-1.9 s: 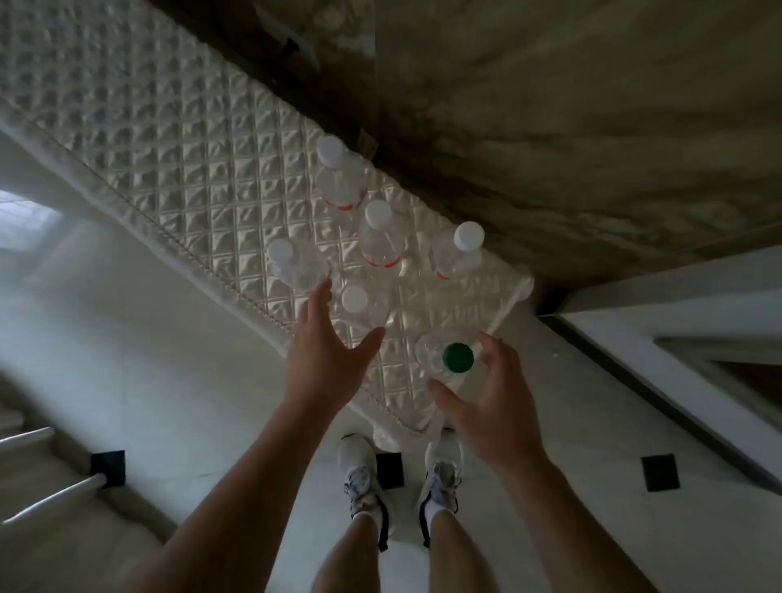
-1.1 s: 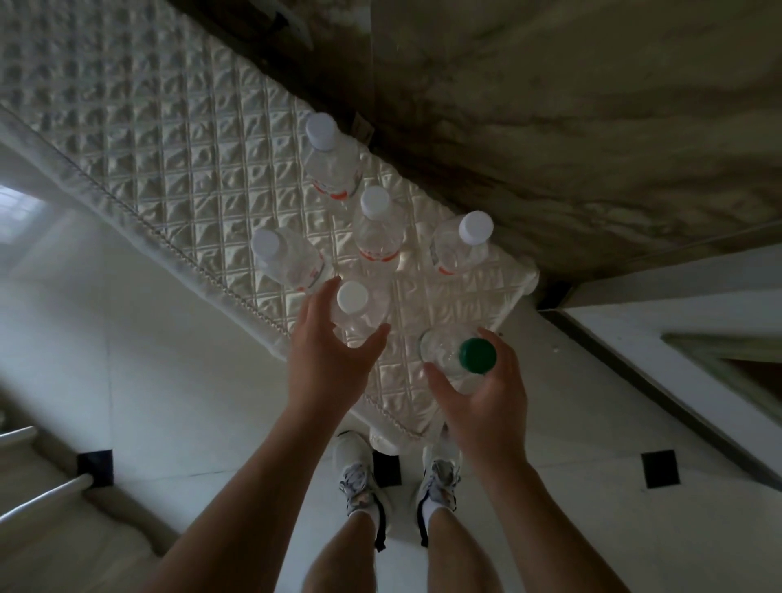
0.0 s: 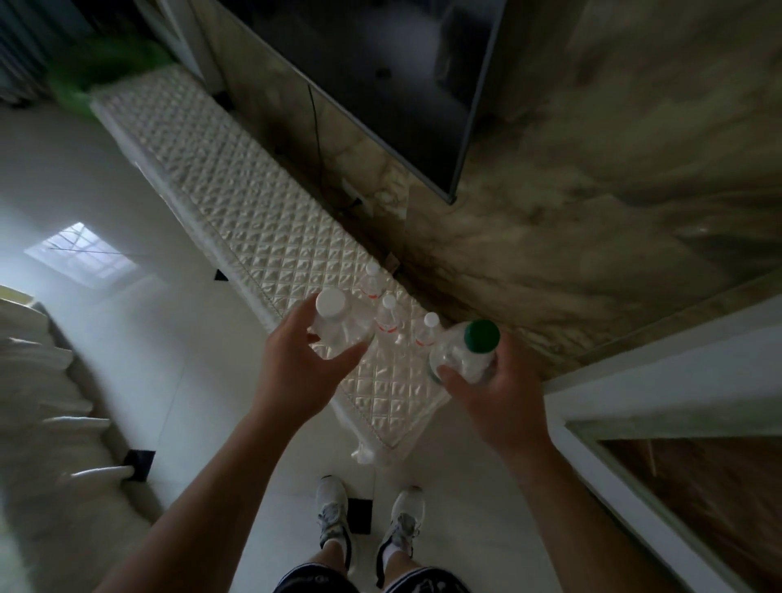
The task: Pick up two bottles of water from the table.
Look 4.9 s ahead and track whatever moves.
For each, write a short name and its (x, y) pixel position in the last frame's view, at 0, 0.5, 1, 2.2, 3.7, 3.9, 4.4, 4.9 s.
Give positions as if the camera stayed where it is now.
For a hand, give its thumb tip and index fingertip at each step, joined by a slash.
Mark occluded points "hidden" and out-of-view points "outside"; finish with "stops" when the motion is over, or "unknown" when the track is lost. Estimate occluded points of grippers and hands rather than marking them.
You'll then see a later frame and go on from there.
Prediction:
clear water bottle with white cap: (343, 320) (188, 338) outside outside outside outside outside outside
water bottle with green cap: (462, 352) (367, 327) (86, 280) outside outside outside outside outside
left hand: (369, 341)/(336, 296) (234, 354)/(181, 303) outside outside outside outside outside outside
right hand: (438, 370)/(467, 337) (345, 354)/(364, 310) (59, 304)/(75, 264) outside outside outside outside outside

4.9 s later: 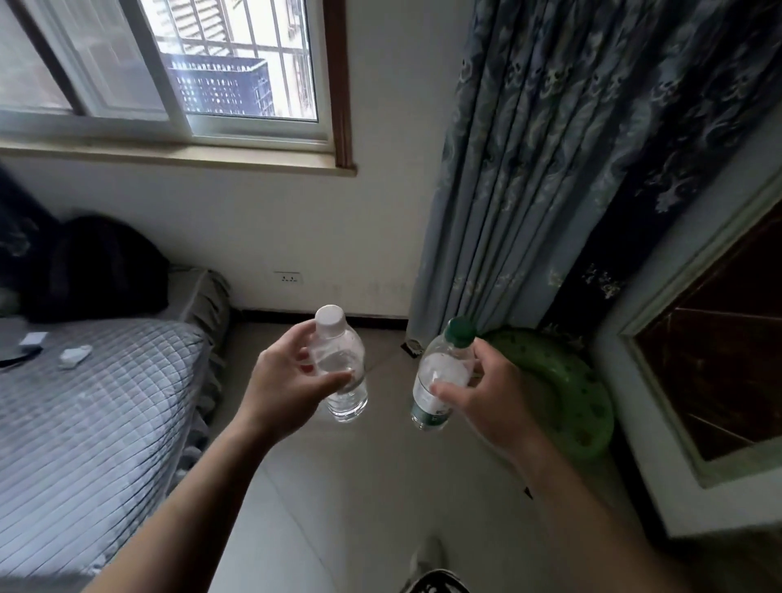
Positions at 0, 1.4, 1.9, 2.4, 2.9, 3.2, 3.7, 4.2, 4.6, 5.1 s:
clear water bottle with white cap: (340, 364) (331, 187) (349, 217) (362, 288) (367, 319) stops
water bottle with green cap: (442, 374) (379, 203) (382, 233) (386, 295) (387, 328) stops
left hand: (352, 379)/(334, 327) (337, 198)/(333, 177) (354, 226)/(351, 210) (365, 296)/(364, 282) (371, 326)/(370, 312) (371, 332)/(370, 318) (372, 333)/(371, 320) (369, 335)/(370, 320) (372, 329)/(370, 314) (368, 302)/(365, 289)
right hand: (433, 388)/(444, 358) (371, 201)/(377, 190) (377, 235)/(378, 223) (381, 298)/(383, 288) (384, 333)/(384, 323) (383, 334)/(384, 327) (382, 331)/(384, 326) (383, 332)/(385, 324) (384, 333)/(388, 318) (381, 308)/(385, 295)

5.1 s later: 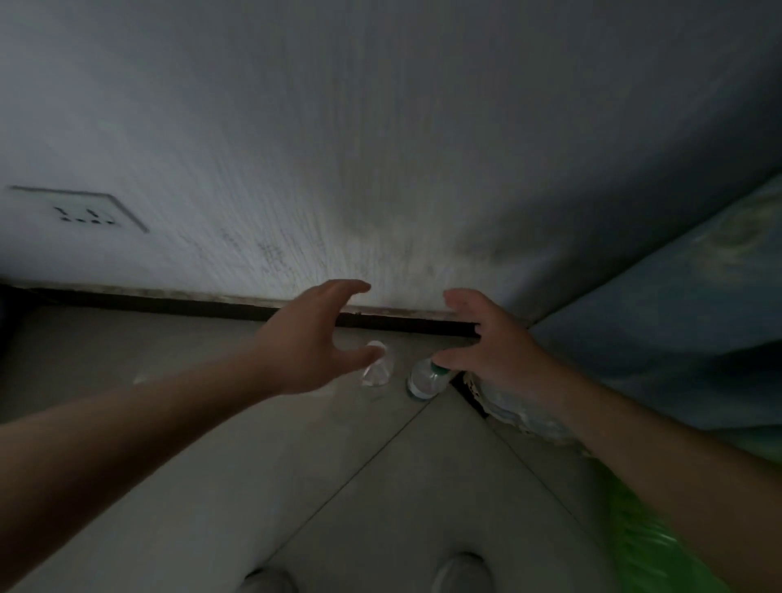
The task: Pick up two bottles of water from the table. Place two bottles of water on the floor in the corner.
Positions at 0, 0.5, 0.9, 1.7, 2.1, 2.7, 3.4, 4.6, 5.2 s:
right hand: (430, 356)/(441, 293) (633, 82)/(609, 48) unknown

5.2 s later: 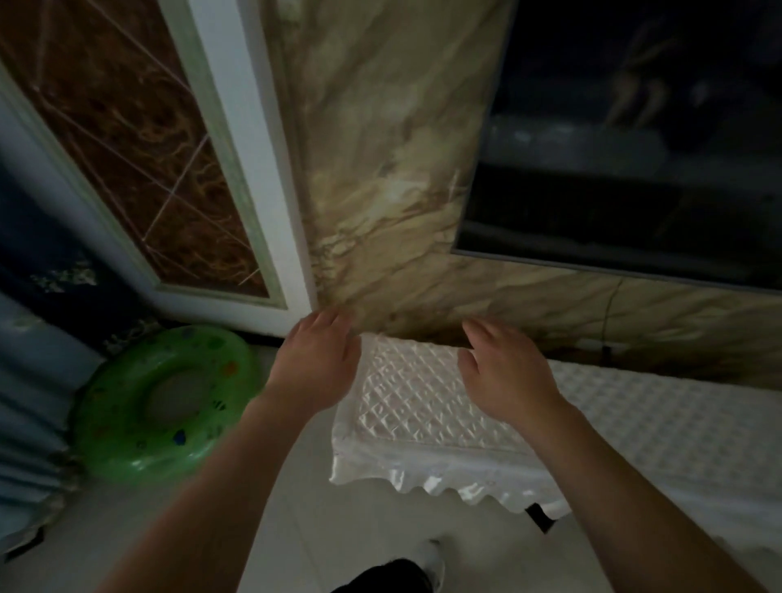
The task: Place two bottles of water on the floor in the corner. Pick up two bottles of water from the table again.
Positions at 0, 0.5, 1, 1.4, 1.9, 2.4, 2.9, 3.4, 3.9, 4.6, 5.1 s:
left hand: (358, 335)/(353, 325) (467, 292)/(457, 281) (588, 302)/(568, 286) outside/(738, 335) outside outside outside outside outside outside outside
right hand: (466, 344)/(470, 316) (559, 310)/(560, 295) (680, 328)/(671, 311) outside outside outside outside outside outside outside outside

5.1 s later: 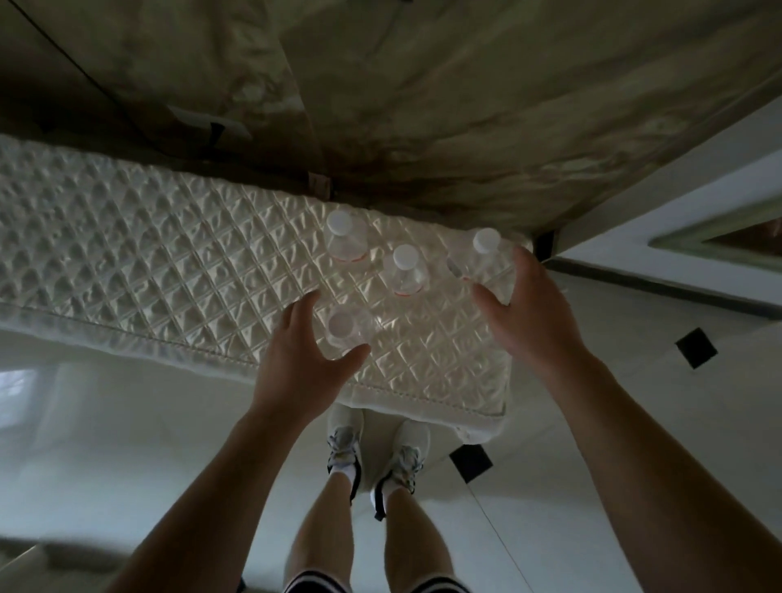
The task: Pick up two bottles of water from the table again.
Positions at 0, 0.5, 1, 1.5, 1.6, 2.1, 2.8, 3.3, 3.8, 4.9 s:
clear water bottle with white cap: (348, 326) (351, 327) (343, 319) (305, 289) (282, 280) hidden hidden hidden hidden hidden
clear water bottle with white cap: (474, 256) (474, 258) (479, 254) (510, 225) (522, 208) hidden hidden hidden hidden hidden
left hand: (367, 346)/(316, 286) (377, 337)/(328, 303) (367, 328)/(330, 298) (345, 307)/(291, 247) (331, 301)/(271, 229) unknown
right hand: (473, 280)/(512, 239) (450, 274)/(488, 240) (458, 268)/(490, 244) (485, 243)/(534, 200) (494, 234)/(550, 178) unknown

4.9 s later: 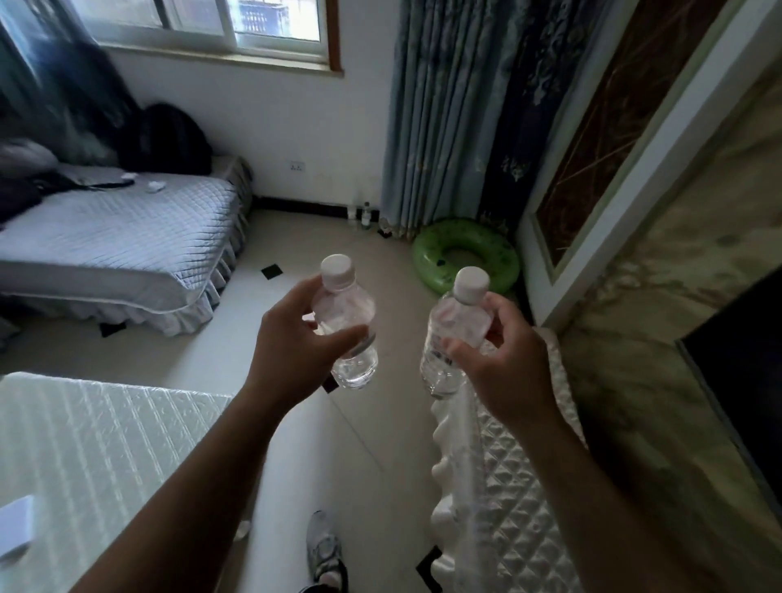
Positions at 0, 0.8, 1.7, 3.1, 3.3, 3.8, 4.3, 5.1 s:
clear water bottle with white cap: (346, 323) (273, 172) (274, 92) (269, 48) (273, 49) (283, 63) (302, 122) (318, 192)
clear water bottle with white cap: (456, 333) (339, 177) (315, 91) (294, 47) (298, 49) (305, 69) (319, 126) (330, 196)
left hand: (364, 326)/(341, 276) (284, 171)/(273, 143) (282, 95)/(270, 76) (274, 51)/(270, 40) (277, 52)/(275, 42) (285, 67)/(286, 57) (303, 126)/(305, 118) (320, 196)/(321, 188)
right hand: (436, 331)/(467, 291) (332, 172)/(350, 153) (312, 94)/(316, 78) (293, 52)/(295, 37) (296, 52)/(299, 40) (304, 71)/(308, 63) (317, 128)/(321, 122) (329, 198)/(330, 191)

